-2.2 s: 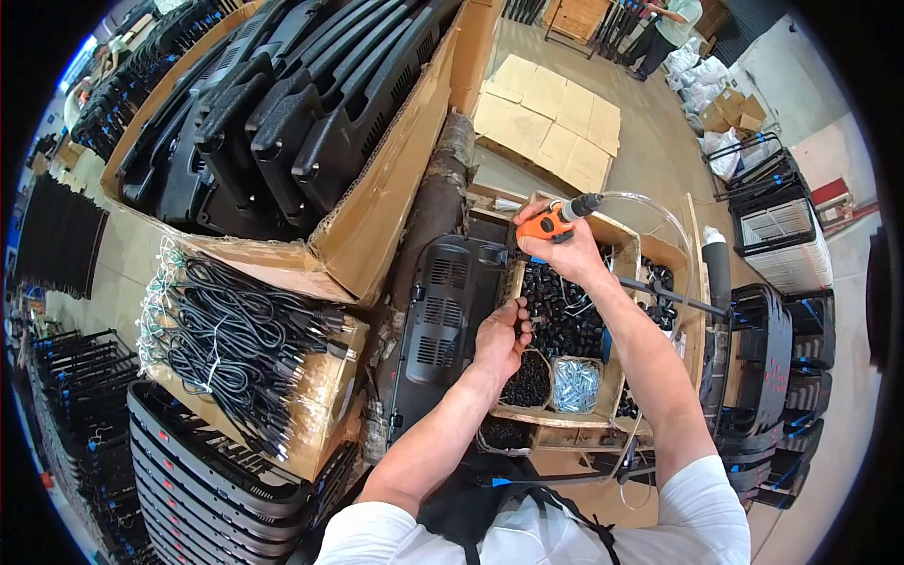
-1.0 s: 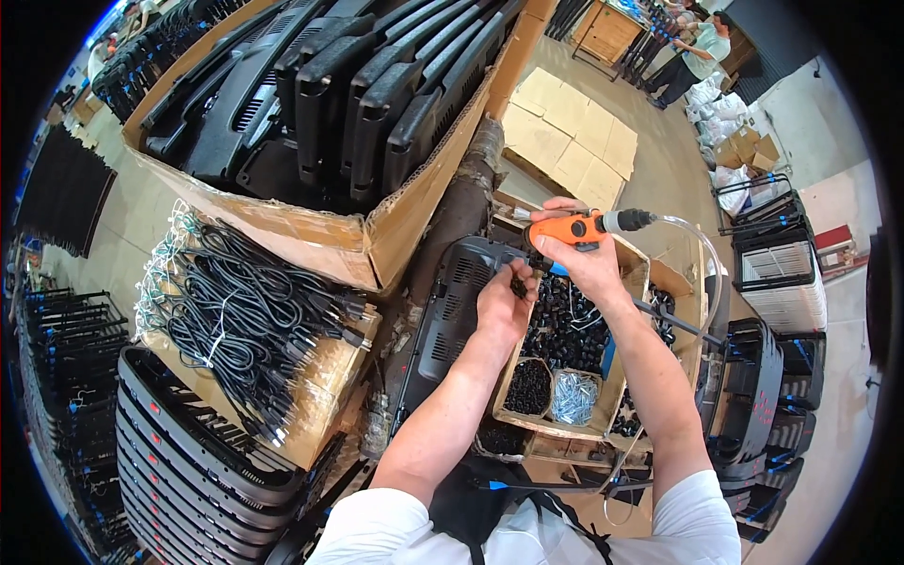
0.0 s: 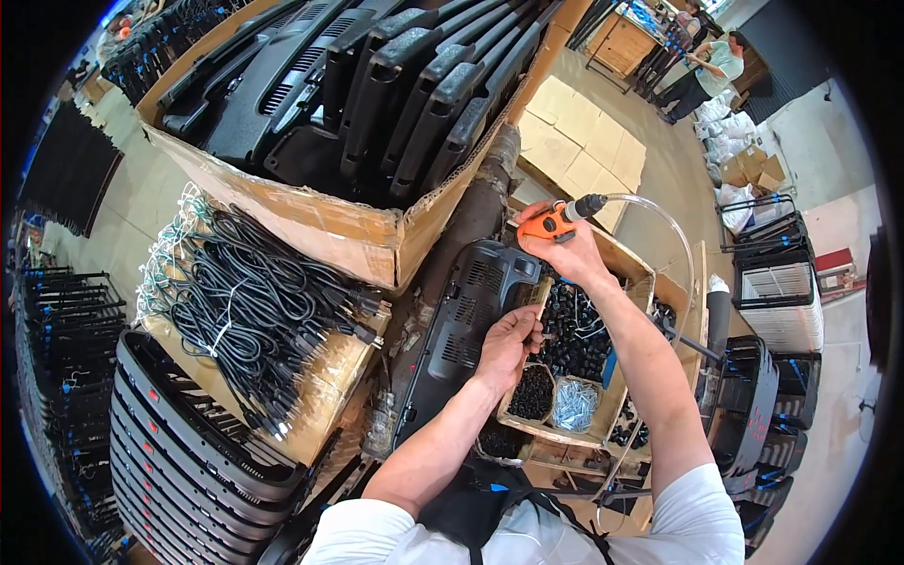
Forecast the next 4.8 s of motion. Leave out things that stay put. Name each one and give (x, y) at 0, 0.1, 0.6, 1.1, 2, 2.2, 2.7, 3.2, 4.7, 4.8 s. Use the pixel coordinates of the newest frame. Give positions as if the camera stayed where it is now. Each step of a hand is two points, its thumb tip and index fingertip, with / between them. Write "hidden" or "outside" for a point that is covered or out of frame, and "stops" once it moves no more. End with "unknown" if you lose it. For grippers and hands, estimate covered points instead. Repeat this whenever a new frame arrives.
orange pneumatic screwdriver: (551, 222) (550, 221) (571, 225) (566, 276) (508, 244) (497, 247) (491, 243) (588, 346) (604, 533) (585, 510)
black metal frame with plastic console: (460, 319) (460, 319) (460, 319) (460, 319) (460, 319) (460, 319) (460, 319) (460, 319) (415, 332) (412, 333)
handful of small black screws: hidden hidden hidden (490, 301) (499, 327) (503, 335) (517, 365) (512, 394) hidden hidden
left hand: (531, 315)/(539, 310) (526, 314)/(536, 308) (518, 306)/(528, 302) (473, 272)/(487, 275) (489, 306)/(499, 299) (495, 315)/(504, 308) (510, 346)/(522, 343) (509, 375)/(523, 373) (527, 459)/(497, 457) (527, 457)/(494, 456)
right hand: (525, 242)/(526, 219) (524, 243)/(525, 220) (536, 242)/(543, 206) (534, 294)/(538, 247) (478, 266)/(483, 227) (473, 264)/(475, 235) (468, 266)/(467, 232) (565, 349)/(586, 307) (599, 527)/(600, 516) (584, 504)/(580, 496)

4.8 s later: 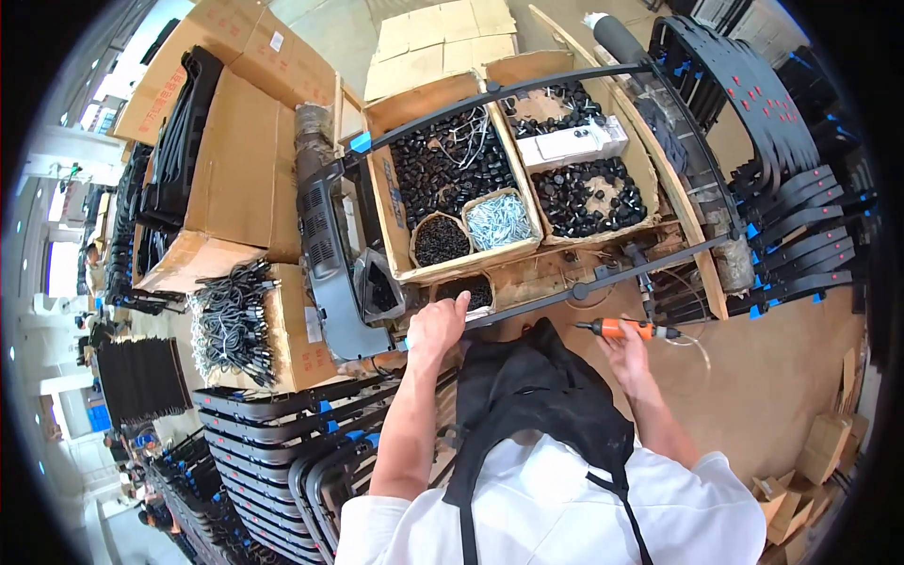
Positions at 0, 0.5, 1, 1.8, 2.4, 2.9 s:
orange pneumatic screwdriver: (621, 328) (541, 279) (532, 283) stops
black metal frame with plastic console: (331, 268) (337, 275) (336, 294) (341, 275) (282, 290) (144, 427)
left hand: (466, 298)/(450, 316) (474, 292)/(457, 313) (473, 292)/(461, 312) (441, 320)/(461, 342) (389, 357)/(413, 344) (301, 492)/(320, 466)
right hand: (622, 322)/(620, 316) (547, 274)/(538, 280) (507, 219)/(508, 220) (426, 116)/(447, 111) (368, 104)/(384, 98) (179, 34)/(206, 19)

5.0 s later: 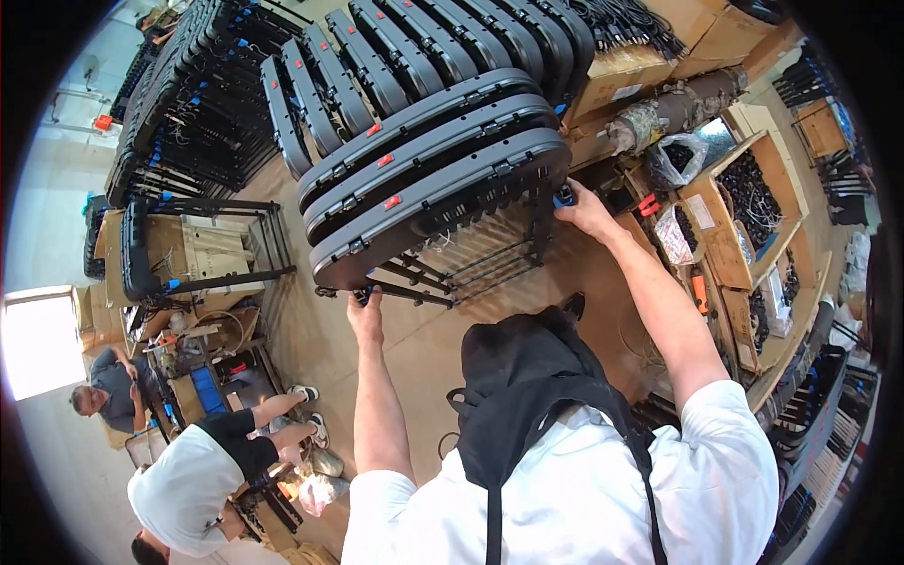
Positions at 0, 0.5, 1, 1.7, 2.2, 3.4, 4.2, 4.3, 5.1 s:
black metal frame with plastic console: (441, 205) (443, 205) (446, 200) (447, 200) (559, 187) stops
black U-shaped metal frame with blue clips: hidden hidden hidden hidden hidden (745, 542) outside (713, 563) (690, 530)
left hand: (378, 287)/(368, 282) (383, 284)/(375, 283) (380, 284)/(373, 283) (379, 279)/(366, 274) (455, 382)/(456, 385) (601, 299)/(597, 298) (686, 532)/(689, 521) (677, 540)/(681, 529) (686, 514)/(689, 502)
right hand: (558, 214)/(561, 182) (558, 197)/(558, 180) (556, 195)/(558, 181) (555, 204)/(564, 183) (607, 380)/(611, 379) (733, 493)/(730, 492) (676, 518)/(673, 512) (653, 522)/(653, 511) (614, 458)/(618, 440)

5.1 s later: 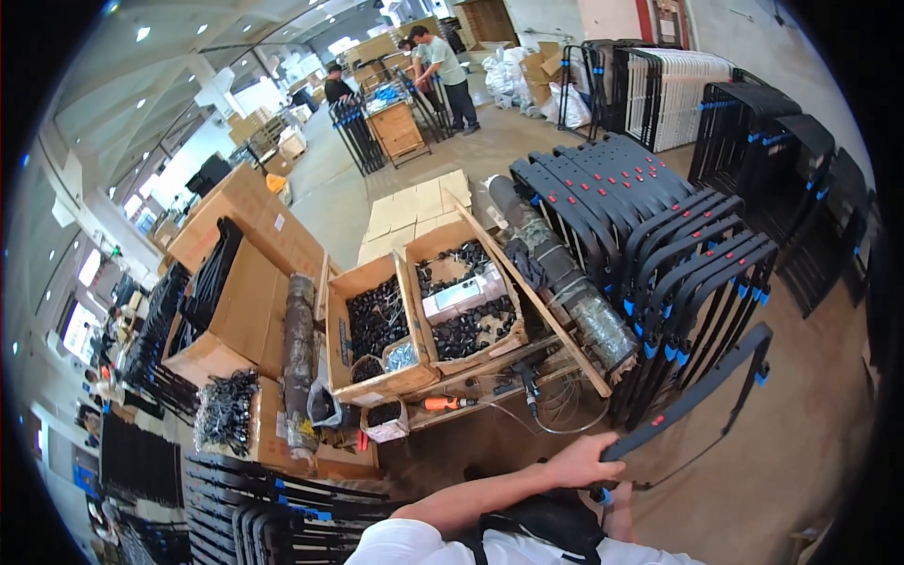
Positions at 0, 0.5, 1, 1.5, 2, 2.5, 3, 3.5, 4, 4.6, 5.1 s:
black U-shaped metal frame with blue clips: (685, 403) (512, 146) (356, 248) (386, 272) (405, 282) (414, 289) (422, 278) (410, 274) stops
black pistol-grip pneumatic drill: (525, 376) (525, 376) (525, 376) (525, 376) (525, 376) (523, 381) (527, 382) (582, 354) (598, 324) (598, 330) (601, 331)
left hand: (618, 466)/(611, 455) (396, 387)/(403, 393) (295, 420)/(301, 428) (288, 431)/(282, 434) (284, 436)/(275, 438) (280, 436)/(272, 439) (283, 390)/(282, 388) (553, 302)/(564, 305) (602, 291)/(606, 303) (602, 301)/(605, 312) (608, 299)/(610, 310)
right hand: (624, 465)/(605, 460) (772, 372)/(759, 369) (545, 304)/(541, 301) (515, 345)/(511, 350) (515, 386)/(516, 382) (521, 394)/(536, 387) (523, 402)/(539, 394) (572, 362)/(580, 373) (585, 326)/(594, 348) (581, 337)/(589, 354) (585, 340)/(588, 349)

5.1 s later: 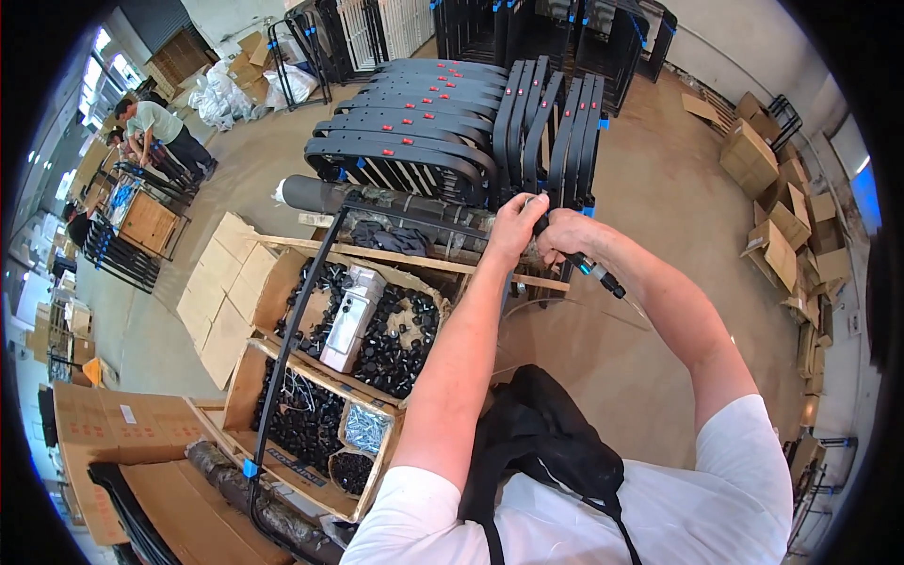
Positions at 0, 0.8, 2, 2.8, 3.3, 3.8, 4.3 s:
black pistol-grip pneumatic drill: (551, 230) (337, 164) (336, 177) (323, 175) (256, 318) (251, 331) (259, 337)
left hand: (543, 197)/(547, 206) (320, 143)/(329, 151) (315, 161)/(325, 165) (306, 158)/(314, 162) (229, 308)/(240, 308) (228, 324)/(238, 322) (235, 330)/(244, 327)
right hand: (543, 248)/(550, 254) (336, 183)/(350, 185) (339, 193)/(353, 191) (328, 190)/(335, 185) (262, 329)/(271, 327) (258, 346)/(271, 343) (269, 346)/(284, 338)

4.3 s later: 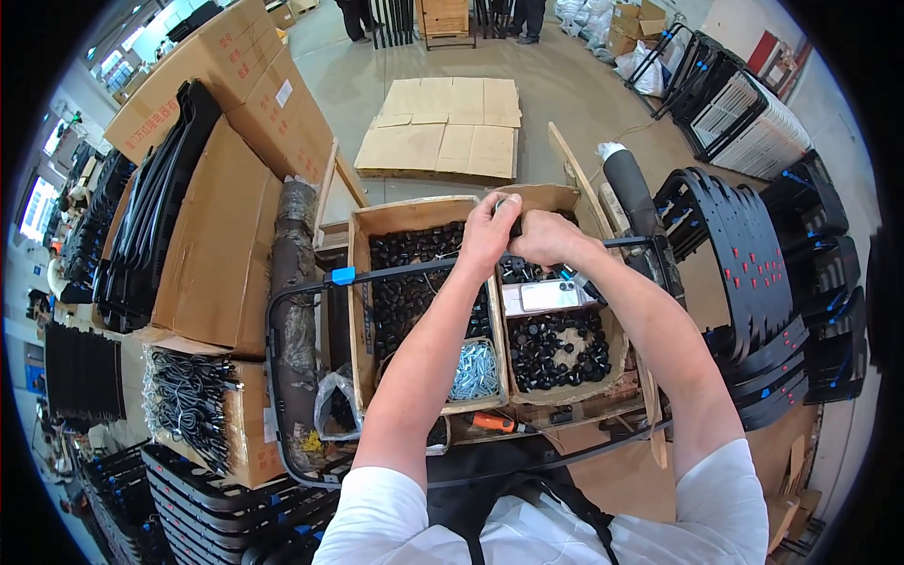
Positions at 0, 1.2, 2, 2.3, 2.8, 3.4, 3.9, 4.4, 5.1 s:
black pistol-grip pneumatic drill: (520, 229) (544, 255) (565, 494) (561, 501) (557, 498) (553, 492) (560, 487) (509, 470) (372, 360)
left hand: (515, 199)/(519, 205) (548, 218)/(552, 228) (577, 481)/(576, 477) (570, 484)/(570, 481) (566, 479)/(568, 474) (560, 476)/(560, 472) (570, 478)/(571, 469) (504, 458)/(490, 449) (356, 327)/(363, 340)
right hand: (522, 249)/(537, 261) (538, 283)/(550, 289) (552, 508)/(578, 511) (550, 513)/(573, 513) (555, 515)/(568, 505) (552, 511)/(562, 500) (555, 502)/(565, 485) (494, 493)/(503, 446) (378, 379)/(373, 341)

